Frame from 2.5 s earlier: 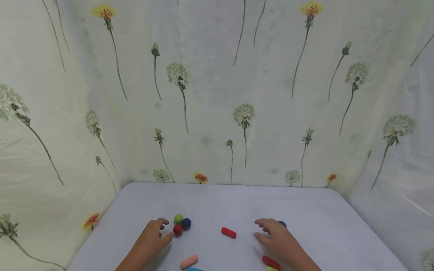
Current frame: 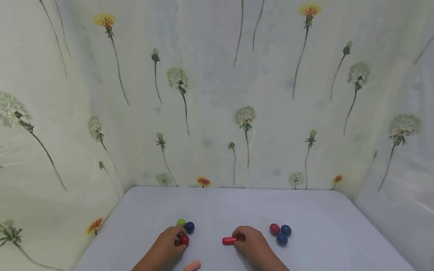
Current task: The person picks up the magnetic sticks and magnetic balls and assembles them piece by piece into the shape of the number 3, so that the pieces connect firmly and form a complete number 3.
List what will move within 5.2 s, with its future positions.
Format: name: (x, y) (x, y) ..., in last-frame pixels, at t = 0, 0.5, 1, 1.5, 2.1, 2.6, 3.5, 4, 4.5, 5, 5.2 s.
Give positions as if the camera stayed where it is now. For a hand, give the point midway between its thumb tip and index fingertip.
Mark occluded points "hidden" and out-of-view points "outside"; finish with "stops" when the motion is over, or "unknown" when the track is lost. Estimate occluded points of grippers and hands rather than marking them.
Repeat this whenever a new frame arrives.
red magnetic ball: (184, 240) (196, 240) (203, 240) (209, 239) (212, 240) stops
dark blue magnetic ball: (282, 239) (282, 239) (282, 239) (282, 239) (282, 239) (282, 239) (282, 239) (282, 239) (287, 240) (292, 241) (295, 243)
left hand: (196, 237) (208, 239) (214, 238) (220, 236) (223, 237) stops
right hand: (240, 236) (241, 238) (241, 238) (240, 238) (240, 239) (238, 240) (238, 238) (247, 231) (273, 232) (293, 234) (297, 236)

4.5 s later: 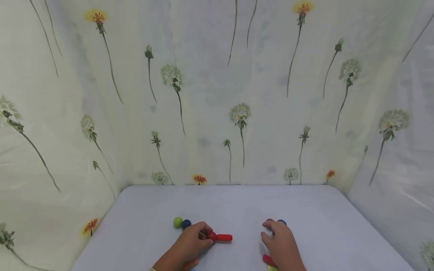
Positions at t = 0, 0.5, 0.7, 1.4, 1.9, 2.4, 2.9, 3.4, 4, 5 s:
dark blue magnetic ball: (282, 234) (287, 235) (290, 236) (289, 235) (281, 232) (267, 232) (252, 233) (243, 235) (238, 239) (237, 238)
right hand: (268, 226) (288, 228) (292, 230) (292, 230) (284, 227) (271, 227) (257, 229) (247, 231) (242, 235) (242, 232)

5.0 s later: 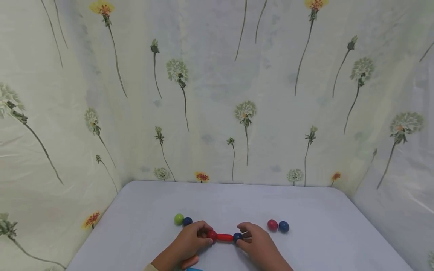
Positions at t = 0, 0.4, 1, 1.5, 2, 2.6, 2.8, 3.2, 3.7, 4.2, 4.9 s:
red magnetic stick: (270, 263) (270, 263) (270, 263) (270, 263) (267, 261) (265, 257) (265, 255) (259, 247) (253, 240) (248, 229) (239, 223)
right hand: (243, 232) (254, 234) (262, 249) (269, 256) (272, 257) (270, 254) (270, 253) (266, 247) (260, 240) (256, 228) (248, 221)

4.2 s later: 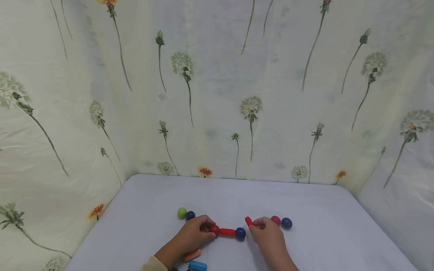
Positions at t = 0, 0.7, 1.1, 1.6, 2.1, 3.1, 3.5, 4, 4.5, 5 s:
red magnetic stick: (251, 224) (242, 219) (240, 217) (241, 218) (240, 219) stops
right hand: (259, 224) (251, 217) (248, 216) (250, 216) (249, 217) (249, 218) (249, 217) (253, 215) (271, 214) (290, 217)

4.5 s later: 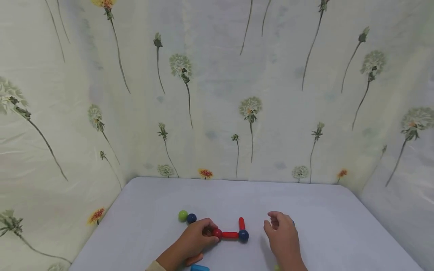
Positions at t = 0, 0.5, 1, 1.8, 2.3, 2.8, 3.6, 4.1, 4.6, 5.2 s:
dark blue magnetic ball: (289, 224) (289, 224) (289, 224) (289, 225) (289, 226) (289, 226) (290, 224) (282, 221) (255, 216) (244, 212)
left hand: (227, 231) (227, 232) (227, 232) (227, 232) (233, 230) (250, 234) stops
right hand: (273, 215) (292, 217) (296, 219) (297, 222) (297, 221) (296, 221) (297, 219) (288, 216) (263, 212) (253, 207)

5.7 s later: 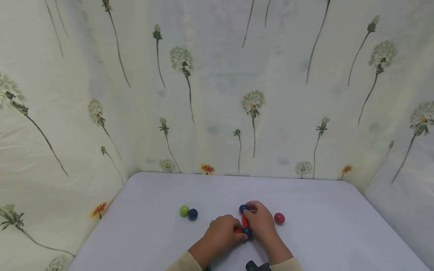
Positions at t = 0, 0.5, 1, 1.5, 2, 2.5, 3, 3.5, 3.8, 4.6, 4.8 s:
right hand: (253, 205) (252, 204) (259, 201) (262, 203) (263, 210) (273, 219) (280, 235) (286, 252) (288, 256) (293, 259) (292, 257)

